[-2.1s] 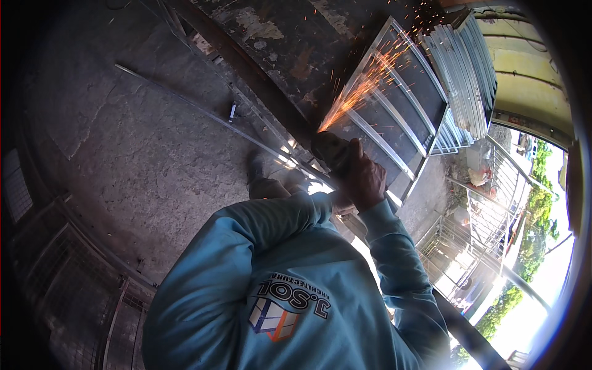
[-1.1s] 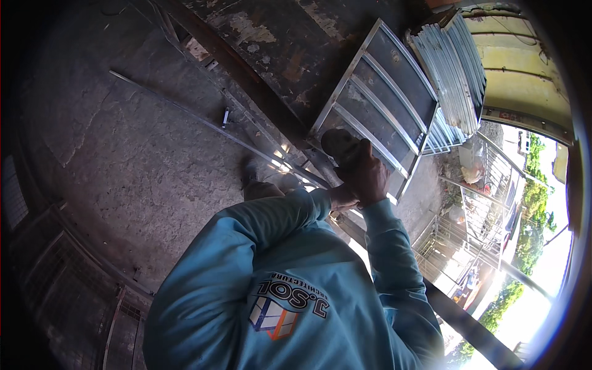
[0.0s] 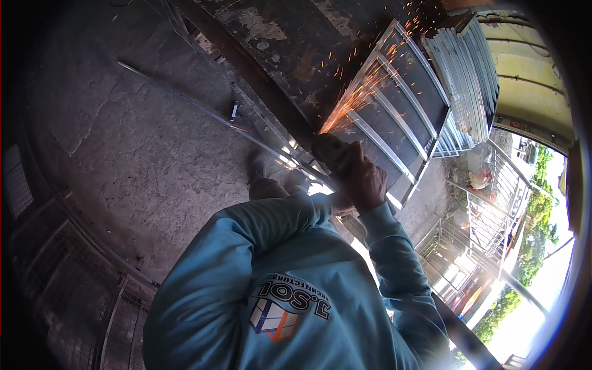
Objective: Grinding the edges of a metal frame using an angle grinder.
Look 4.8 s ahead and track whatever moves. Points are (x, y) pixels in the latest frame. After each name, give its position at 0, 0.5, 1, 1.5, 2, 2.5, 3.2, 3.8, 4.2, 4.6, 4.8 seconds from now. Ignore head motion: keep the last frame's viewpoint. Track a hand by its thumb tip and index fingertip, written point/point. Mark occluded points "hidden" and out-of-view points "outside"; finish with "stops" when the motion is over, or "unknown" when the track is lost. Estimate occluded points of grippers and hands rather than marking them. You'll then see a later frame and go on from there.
angle grinder: (341, 163) (342, 161) (339, 161) (347, 161) (356, 165) (347, 164) stops
left hand: (367, 200)/(372, 194) (363, 204)/(368, 199) (369, 203)/(373, 198) (372, 202)/(377, 196) (377, 206)/(383, 200) (373, 201)/(378, 195) stops
right hand: (337, 170)/(355, 148) (339, 169)/(356, 145) (338, 169)/(355, 146) (340, 170)/(359, 148) (350, 172)/(370, 153) (342, 166)/(359, 150) (338, 172)/(358, 147) (340, 174)/(366, 135) stops

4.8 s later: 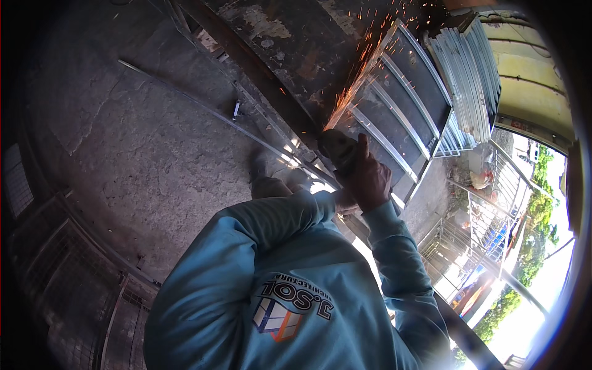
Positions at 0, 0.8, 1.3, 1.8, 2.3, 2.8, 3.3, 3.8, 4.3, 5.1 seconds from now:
angle grinder: (346, 159) (353, 162) (344, 160) (346, 160) (345, 158) (361, 163) (348, 158) (348, 156) (346, 157) (352, 157)
left hand: (377, 197)/(382, 195) (373, 202)/(379, 198) (364, 192)/(371, 191) (354, 188)/(362, 191) (366, 194)/(372, 190) (379, 202)/(385, 197) (369, 193)/(374, 183) (372, 192)/(377, 183) (371, 191)/(377, 183) (381, 185)/(387, 178)
right hand: (340, 170)/(364, 134) (346, 171)/(370, 144) (341, 169)/(361, 140) (341, 171)/(362, 140) (339, 169)/(359, 141) (352, 172)/(376, 152) (341, 168)/(360, 141) (341, 168)/(361, 138) (339, 170)/(360, 139) (346, 167)/(367, 142)

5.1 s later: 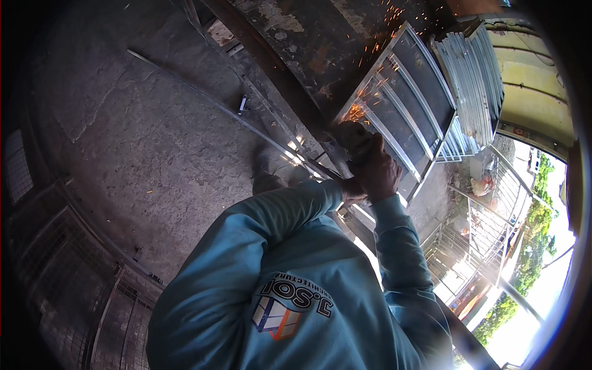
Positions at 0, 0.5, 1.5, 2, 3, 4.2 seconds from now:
angle grinder: (359, 154) (354, 153) (354, 155) (361, 156) (357, 155) (385, 221)
left hand: (386, 183)/(391, 177) (375, 194)/(380, 186) (375, 200)/(380, 192) unknown
right hand: (353, 161)/(374, 138) (345, 161)/(367, 136) (348, 166)/(368, 141) (353, 166)/(376, 142) (346, 163)/(367, 137) (389, 213)/(390, 206)

